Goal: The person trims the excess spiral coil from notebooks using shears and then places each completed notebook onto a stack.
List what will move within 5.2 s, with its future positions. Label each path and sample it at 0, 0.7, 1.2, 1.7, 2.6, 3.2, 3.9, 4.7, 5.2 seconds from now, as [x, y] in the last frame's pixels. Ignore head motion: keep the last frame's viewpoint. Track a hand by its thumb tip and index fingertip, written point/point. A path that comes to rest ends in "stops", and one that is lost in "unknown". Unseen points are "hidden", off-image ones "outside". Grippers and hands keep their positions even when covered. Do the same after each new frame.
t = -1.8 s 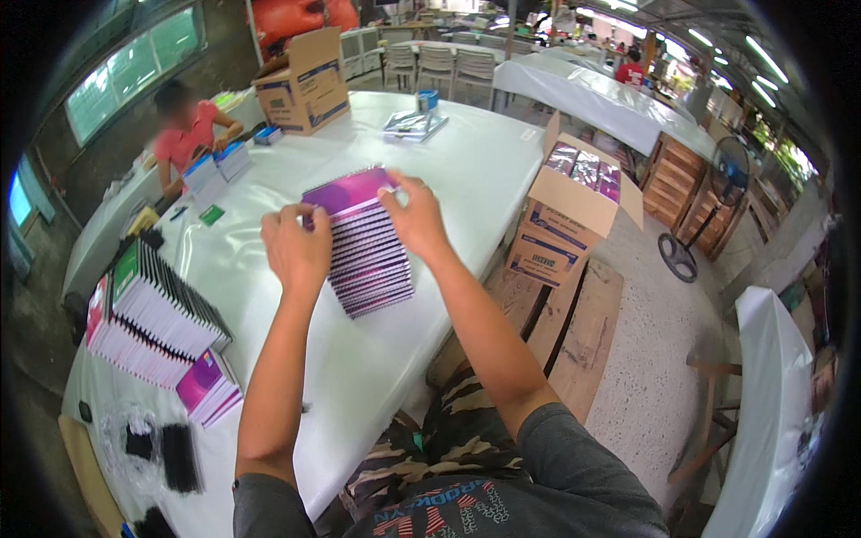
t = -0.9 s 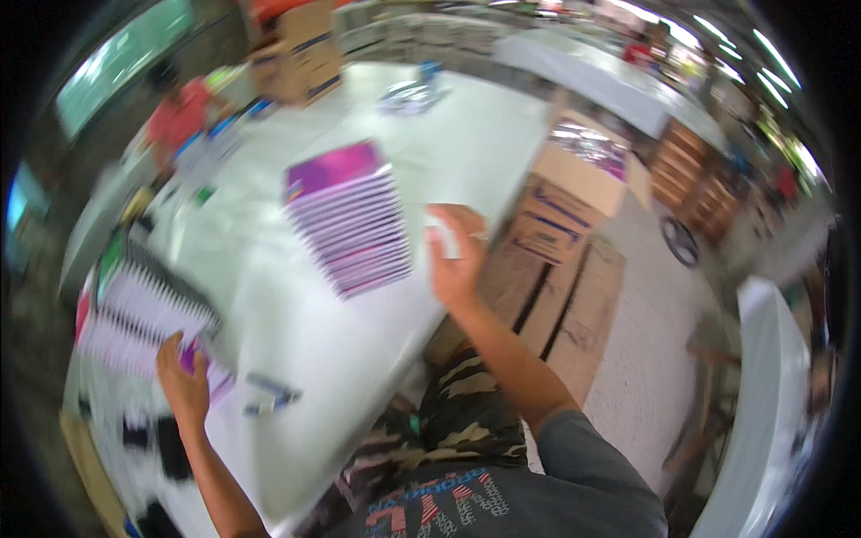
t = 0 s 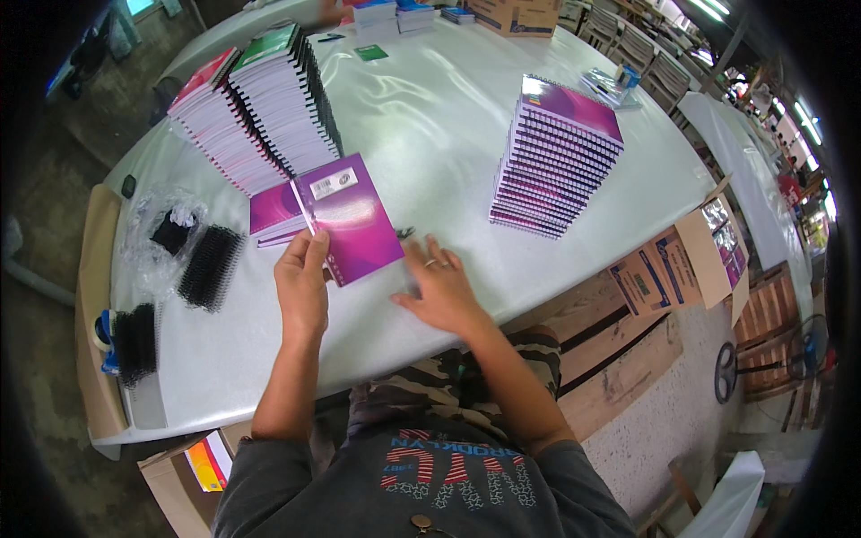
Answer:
purple notebook: [347, 219] [418, 291] [415, 293] [418, 280] [417, 282] [418, 281] [423, 291] [414, 304] [418, 328]
black spiral coil: hidden hidden hidden [298, 252] [342, 278] [324, 258] [349, 266] [303, 256] [338, 282]
left hand: [318, 234]/[333, 234] [392, 296]/[389, 273] [263, 261]/[253, 243] [301, 265]/[309, 273] [351, 268]/[342, 294] [354, 269]/[350, 257] [354, 292]/[367, 270] [362, 321]/[358, 276] [367, 302]/[305, 255]
right hand: [397, 303]/[402, 251] [432, 298]/[431, 282] [427, 301]/[413, 283] [432, 290]/[419, 272] [431, 290]/[420, 270] [428, 293]/[417, 270] [418, 299]/[401, 276] [411, 319]/[394, 289] [405, 334]/[387, 308]

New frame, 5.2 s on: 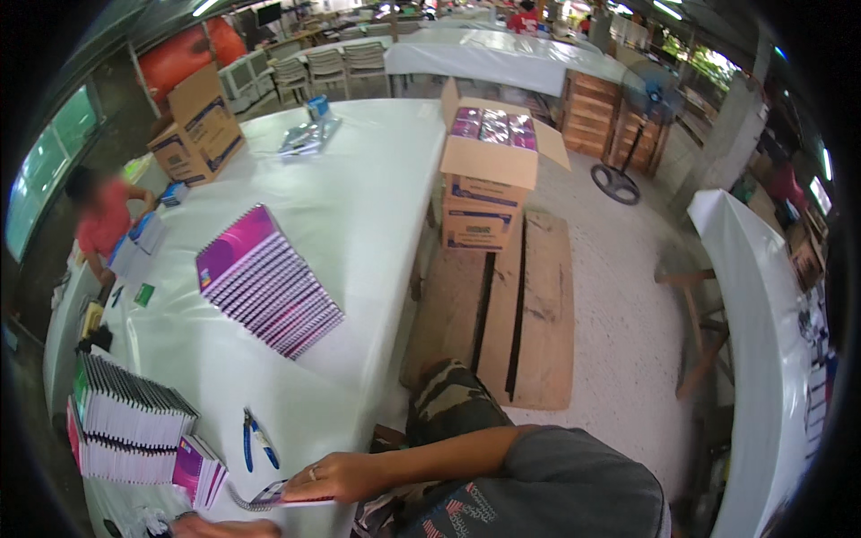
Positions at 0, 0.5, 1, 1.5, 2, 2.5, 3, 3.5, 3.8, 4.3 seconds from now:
purple notebook: [293, 498] [275, 489] [276, 499] [276, 482] [326, 402] [326, 431] [318, 441] [325, 445] [328, 448] [314, 413]
black spiral coil: [248, 502] [243, 484] [250, 496] [267, 482] [286, 445] [306, 410] [302, 419] [309, 427] [313, 431] [312, 414]
left hand: [277, 494]/[215, 506] [292, 483]/[234, 491] [284, 476]/[226, 480] [283, 474]/[235, 488] [297, 470]/[274, 436] [288, 421]/[289, 409] [293, 431]/[288, 426] [301, 443]/[291, 439] [304, 447]/[292, 444] [290, 448]/[278, 441]
right hand: [309, 495]/[279, 494] [301, 492]/[274, 489] [303, 498]/[277, 491] [300, 484]/[270, 477] [298, 483]/[254, 433] [295, 409]/[296, 406] [297, 428]/[295, 421] [306, 438]/[302, 431] [309, 441]/[304, 434] [272, 366]/[283, 377]

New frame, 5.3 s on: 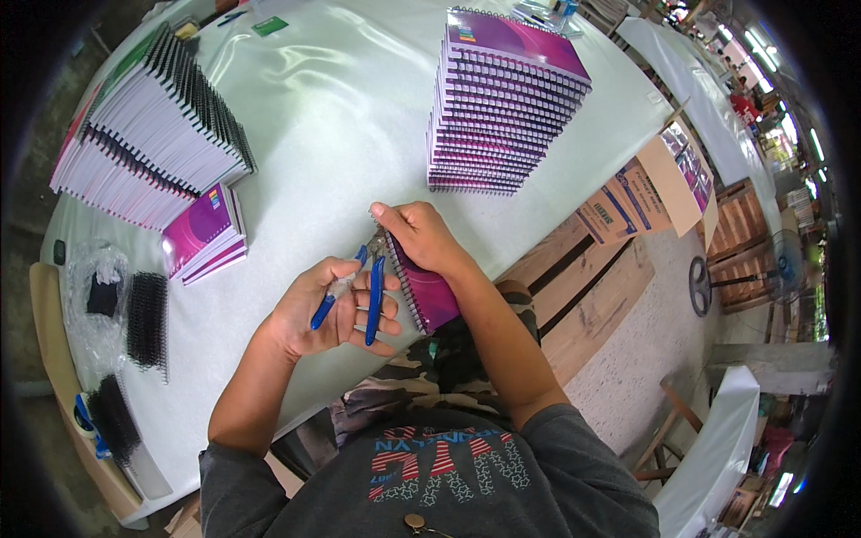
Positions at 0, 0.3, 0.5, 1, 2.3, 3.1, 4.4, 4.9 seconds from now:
purple notebook: [424, 282] [425, 284] [426, 284] [428, 284] [426, 283] [430, 278] [600, 211] [511, 41]
blue-handled shears: [358, 280] [352, 278] [356, 279] [357, 282] [319, 245] [304, 247] stops
black spiral coil: [405, 280] [405, 281] [407, 282] [408, 282] [405, 279] [412, 284] [613, 213] [517, 16]
left hand: [348, 256]/[394, 282] [352, 250]/[388, 280] [354, 248]/[385, 282] [353, 249]/[379, 290] [340, 256]/[334, 212] [42, 314]/[40, 280] [572, 268]/[582, 194] [499, 75]/[502, 35]
right hand: [374, 208]/[402, 239] [373, 211]/[399, 238] [373, 212]/[400, 239] [376, 213]/[400, 240] [375, 215]/[382, 243] [376, 229]/[387, 243] [665, 136]/[656, 150] [584, 51]/[572, 32]

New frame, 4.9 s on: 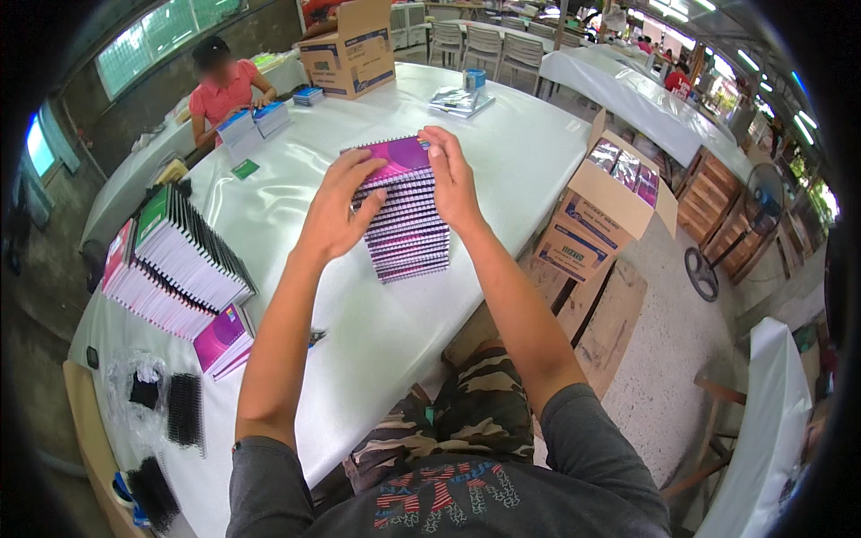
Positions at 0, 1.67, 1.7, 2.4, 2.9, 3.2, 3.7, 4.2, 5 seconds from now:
purple notebook: [219, 338] [304, 365] [301, 365] [322, 360] [324, 361] stops
left hand: [383, 191]/[379, 161] [277, 362]/[292, 358] [273, 364]/[288, 356] [316, 371]/[308, 353] [313, 371]/[305, 352] [269, 369]/[263, 352] [204, 392]/[195, 393] [214, 388]/[207, 389] [214, 388]/[206, 391]
right hand: [435, 145]/[429, 131] [328, 387]/[300, 363] [329, 383]/[303, 358] [344, 367]/[331, 349] [346, 368]/[326, 350] stops

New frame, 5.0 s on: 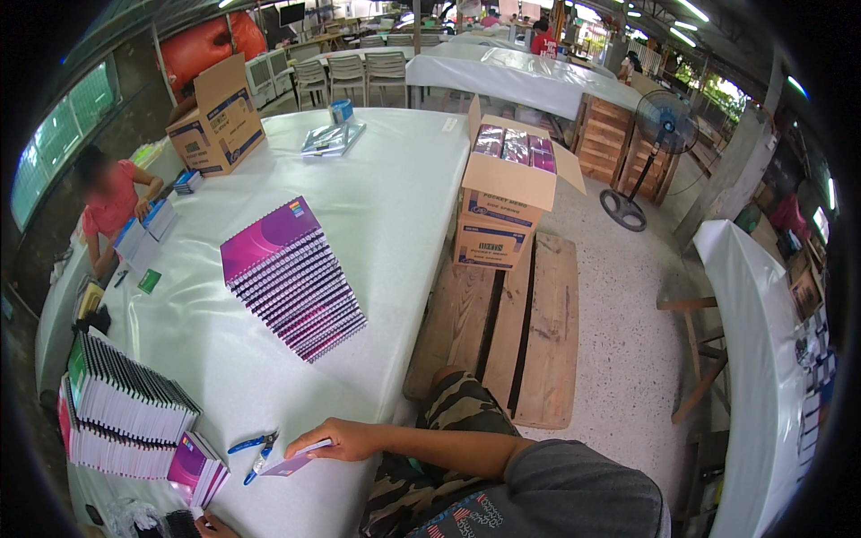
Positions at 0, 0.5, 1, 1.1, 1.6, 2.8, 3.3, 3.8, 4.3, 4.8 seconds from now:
purple notebook: [296, 457] [294, 455] [293, 448] [297, 446] [299, 440] [289, 444] stops
black spiral coil: hidden hidden [223, 480] [247, 467] [271, 466] hidden hidden hidden hidden hidden
left hand: [206, 514]/[201, 519] [205, 511]/[203, 518] [219, 490]/[222, 487] [248, 479]/[255, 475] [271, 461]/[285, 471] [266, 456]/[269, 458] [274, 461]/[277, 457] [275, 459]/[278, 454] [273, 459]/[271, 460] [276, 462]/[279, 459]
right hand: [311, 458]/[287, 454] [311, 453]/[283, 445] [309, 449]/[286, 437] [310, 446]/[289, 436] [311, 438]/[295, 424] [305, 445]/[285, 432] [306, 450]/[286, 437] stops

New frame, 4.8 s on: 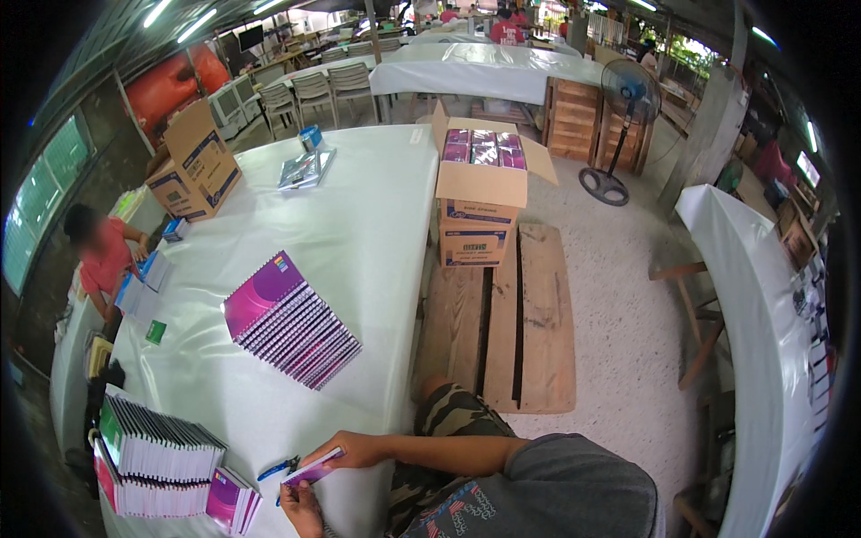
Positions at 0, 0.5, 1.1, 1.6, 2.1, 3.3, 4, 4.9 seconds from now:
purple notebook: [312, 468] [315, 465] [327, 454] [328, 453] [327, 456] [322, 463] stops
black spiral coil: hidden hidden [291, 497] [295, 513] [286, 512] [266, 493] stops
left hand: [301, 482]/[304, 479] [300, 480]/[302, 479] [284, 476]/[301, 483] [281, 466]/[297, 486] [277, 464]/[288, 474] [300, 489]/[287, 480] [300, 481]/[287, 470] [302, 483]/[291, 476]
right hand: [328, 469]/[304, 463] [329, 470]/[307, 462] [336, 451]/[319, 444] [339, 452]/[322, 448] [338, 454]/[324, 451] [333, 461]/[313, 456] stops

